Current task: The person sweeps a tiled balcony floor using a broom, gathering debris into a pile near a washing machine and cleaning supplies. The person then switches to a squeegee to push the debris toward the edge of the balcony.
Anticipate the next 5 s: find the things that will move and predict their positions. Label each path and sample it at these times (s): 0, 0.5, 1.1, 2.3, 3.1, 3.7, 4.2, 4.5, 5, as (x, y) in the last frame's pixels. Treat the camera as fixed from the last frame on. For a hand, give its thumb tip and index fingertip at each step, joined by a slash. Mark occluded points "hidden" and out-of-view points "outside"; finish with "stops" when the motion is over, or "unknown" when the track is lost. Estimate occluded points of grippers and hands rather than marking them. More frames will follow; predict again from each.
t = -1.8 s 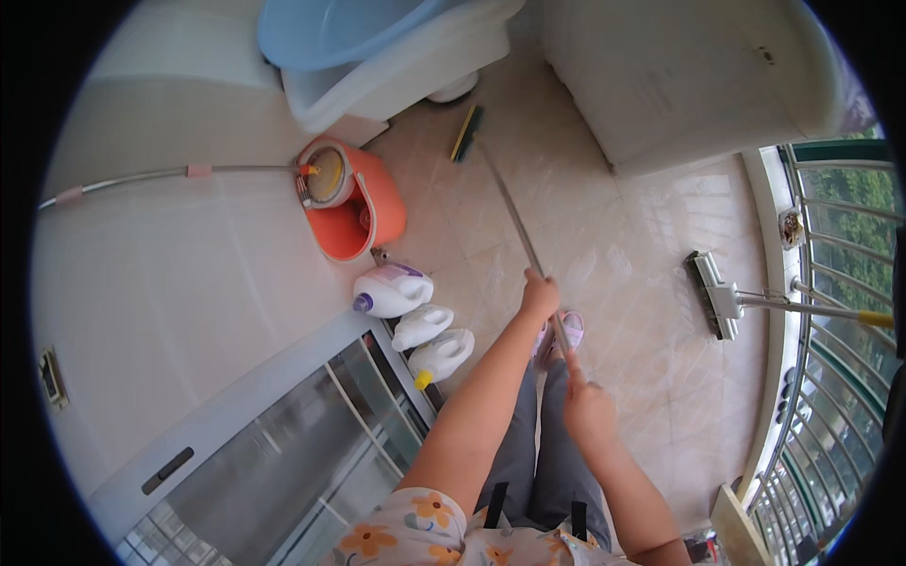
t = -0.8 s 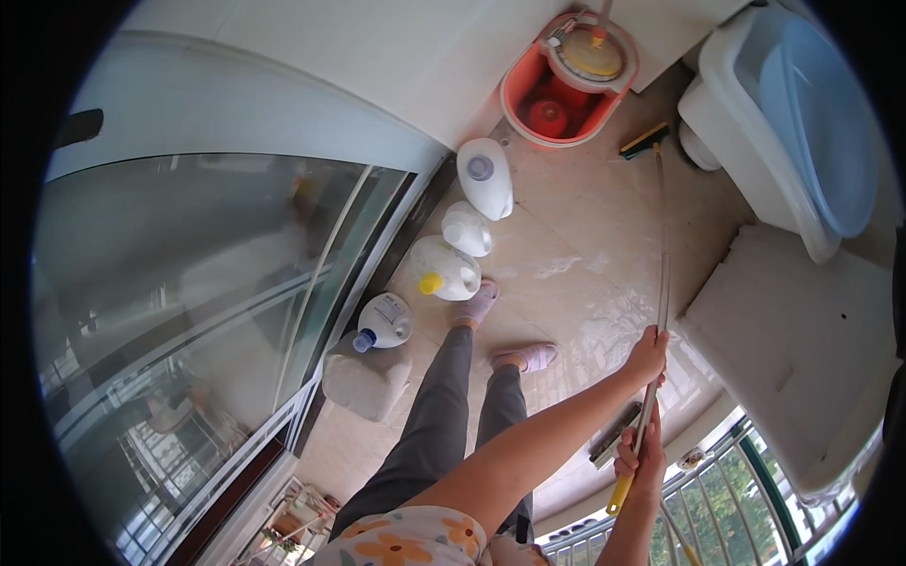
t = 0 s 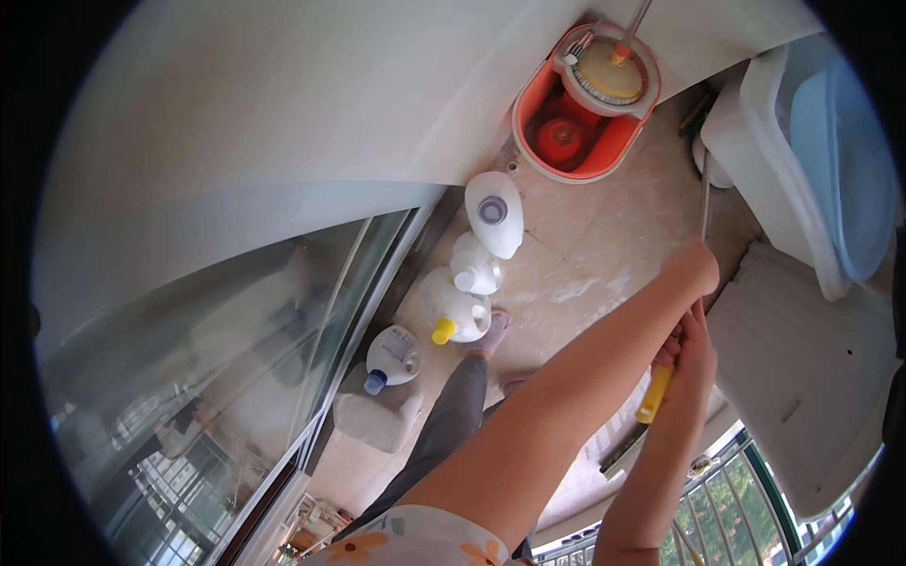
long-handled broom with green and yellow head: (705, 226) (678, 209) (695, 156) (692, 199) (714, 138) (698, 133) (698, 135) (690, 188) (672, 183)
left hand: (698, 268)/(686, 247) (674, 241)/(666, 242) (675, 197)/(665, 207) (673, 240)/(665, 241) (688, 196)/(680, 202) (681, 197)/(673, 199) (681, 195)/(674, 196) (680, 239)/(676, 238) (667, 233)/(660, 233)
right hand: (679, 308)/(684, 287) (646, 292)/(657, 268) (672, 218)/(677, 203) (677, 271)/(679, 249) (707, 191)/(708, 177) (689, 195)/(692, 175) (684, 199)/(685, 180) (677, 260)/(679, 241) (655, 252)/(665, 233)

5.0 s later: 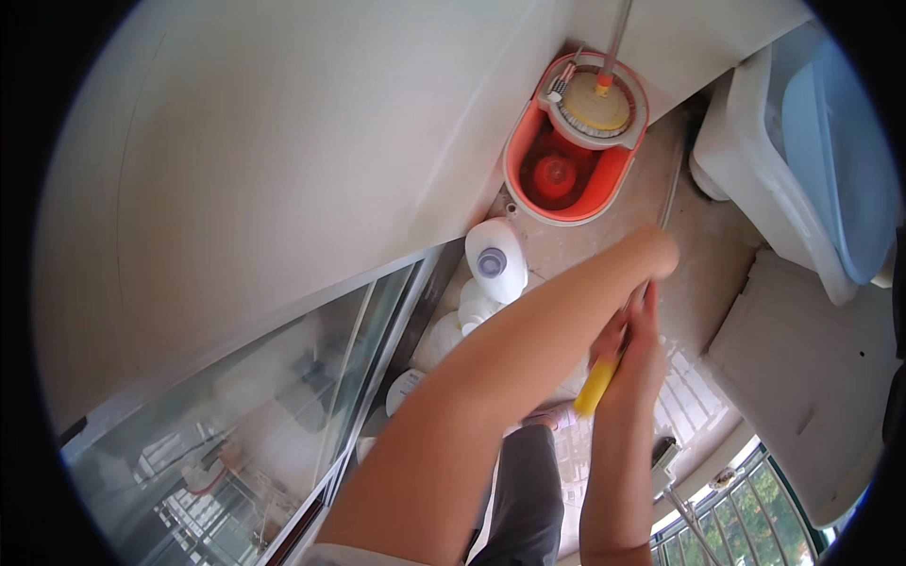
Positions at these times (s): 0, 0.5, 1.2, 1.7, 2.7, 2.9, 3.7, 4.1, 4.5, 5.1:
long-handled broom with green and yellow head: (667, 216) (677, 216) (673, 243) (682, 242) (685, 236) (695, 238) (694, 285) (685, 228) (704, 297) (724, 321)
left hand: (668, 264)/(662, 264) (660, 249)/(652, 251) (670, 249)/(660, 268) (678, 263)/(660, 254) (679, 259)/(663, 238) (683, 270)/(669, 245) (689, 299)/(672, 298) (682, 244)/(665, 240) (703, 315)/(688, 319) (724, 366)/(721, 375)
right hand: (647, 300)/(659, 275) (643, 293)/(656, 271) (634, 331)/(653, 302) (654, 343)/(669, 310) (660, 324)/(673, 295) (676, 333)/(687, 302) (655, 384)/(675, 353) (654, 317)/(673, 286) (681, 404)/(699, 366) (707, 465)/(728, 433)

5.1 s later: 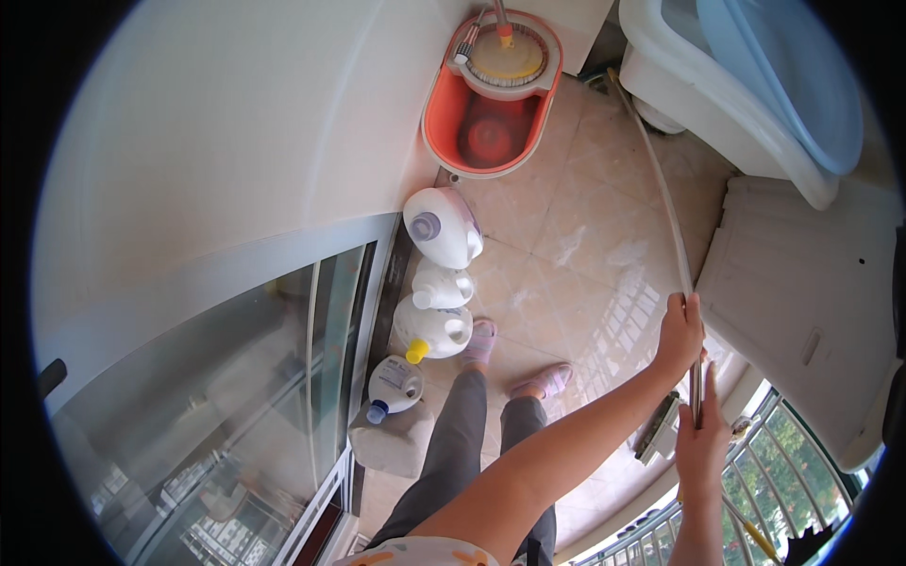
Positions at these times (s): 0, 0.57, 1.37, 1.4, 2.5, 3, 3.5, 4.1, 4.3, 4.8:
long-handled broom with green and yellow head: (678, 241) (688, 212) (651, 205) (646, 191) (636, 264) (653, 202) (652, 185) (652, 225) (661, 217) (664, 227)
left hand: (692, 292)/(693, 306) (702, 240)/(700, 258) (652, 237)/(644, 238) (652, 222)/(644, 225) (636, 295)/(623, 297) (659, 227)/(648, 227) (665, 226)/(664, 235) (669, 307)/(667, 319) (676, 292)/(675, 306) (677, 288)/(671, 296)
right hand: (691, 408)/(708, 367) (738, 334)/(720, 311) (669, 317)/(658, 307) (667, 300)/(656, 291) (632, 375)/(621, 356) (655, 296)/(643, 303) (656, 296)/(642, 294) (652, 394)/(659, 373) (663, 378)/(670, 356) (667, 375)/(679, 349)

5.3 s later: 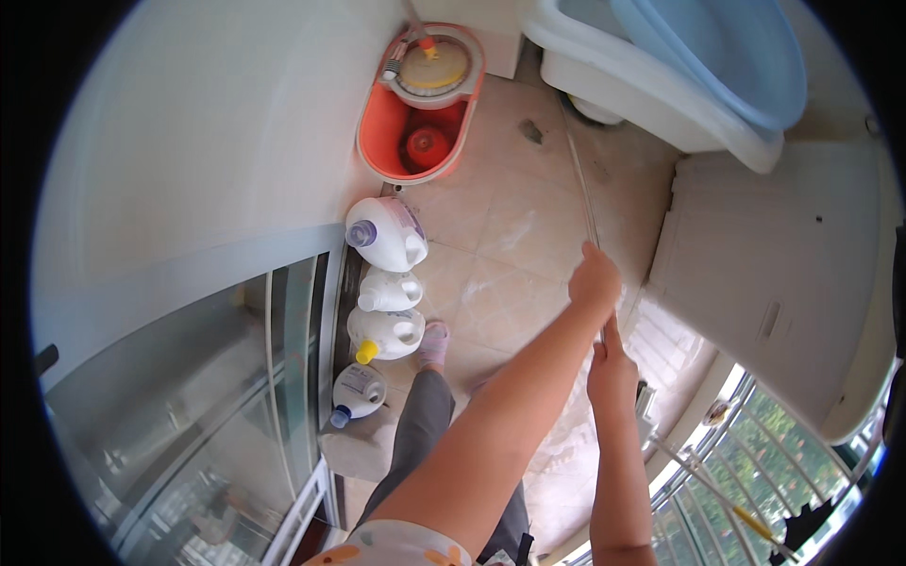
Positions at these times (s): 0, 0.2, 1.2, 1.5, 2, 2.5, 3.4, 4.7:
long-handled broom with green and yellow head: (590, 224) (603, 246) (633, 275) (618, 255) (689, 288) (651, 297) (655, 293) (600, 289)
left hand: (602, 263)/(590, 265) (612, 308)/(598, 308) (629, 304)/(616, 319) (609, 274)/(597, 288) (691, 329)/(677, 341) (648, 336)/(631, 351) (649, 336)/(633, 349) (591, 322)/(574, 331)
right hand: (600, 359)/(613, 323) (607, 405)/(625, 368) (662, 399)/(653, 379) (646, 365)/(634, 345) (711, 408)/(703, 392) (669, 422)/(662, 401) (669, 419)/(661, 401) (602, 411)/(595, 390)

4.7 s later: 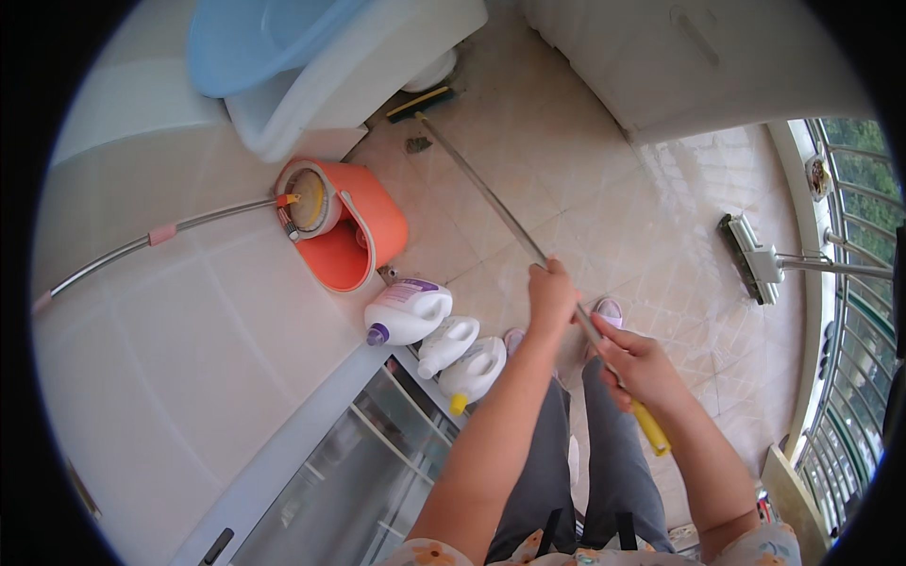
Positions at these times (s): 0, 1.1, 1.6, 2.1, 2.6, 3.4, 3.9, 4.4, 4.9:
long-handled broom with green and yellow head: (512, 226) (410, 182) (443, 217) (476, 233) (436, 200) (492, 237) (563, 130) (572, 119) (565, 208)
left hand: (553, 251)/(555, 269) (423, 189)/(427, 210) (464, 239)/(461, 255) (500, 262)/(499, 276) (459, 223)/(466, 240) (512, 270)/(510, 285) (573, 152)/(560, 166) (586, 151)/(586, 172) (585, 277)/(571, 288)
right hand: (604, 342)/(591, 321) (452, 246)/(442, 237) (495, 311)/(485, 300) (540, 342)/(530, 326) (489, 278)/(480, 266) (557, 350)/(546, 331) (622, 238)/(603, 221) (612, 188)/(596, 179) (612, 348)/(599, 325)

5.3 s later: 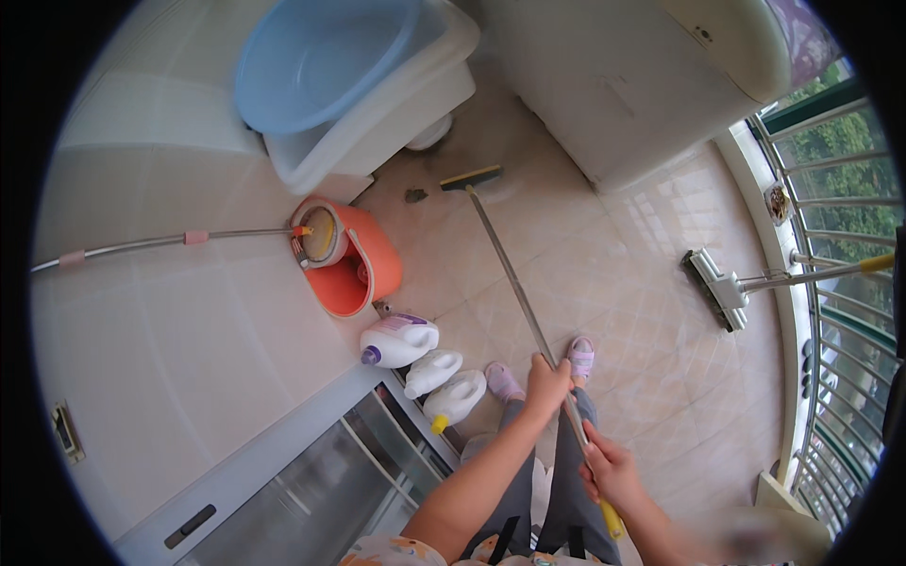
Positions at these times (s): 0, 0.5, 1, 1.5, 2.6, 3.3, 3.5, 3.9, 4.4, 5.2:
long-handled broom with green and yellow head: (517, 290) (473, 278) (413, 259) (447, 279) (457, 287) (484, 361) (468, 389) (432, 406) (444, 394) (455, 412)
small gray clump of debris: (415, 195) (415, 195) (415, 195) (415, 195) (415, 195) (462, 255) (462, 271) stops
left hand: (564, 363)/(554, 365) (520, 328)/(510, 330) (444, 273)/(446, 282) (489, 297)/(484, 303) (500, 312)/(497, 320) (545, 412)/(536, 417) (531, 433)/(526, 436) (485, 438)/(477, 440) (509, 426)/(513, 432) (527, 437)/(523, 443)
right hand: (587, 449)/(583, 426) (536, 408)/(535, 388) (450, 336)/(453, 320) (504, 370)/(500, 352) (522, 381)/(518, 362) (565, 492)/(563, 469) (552, 516)/(549, 493) (495, 516)/(493, 497) (525, 500)/(522, 478) (538, 511)/(536, 489)

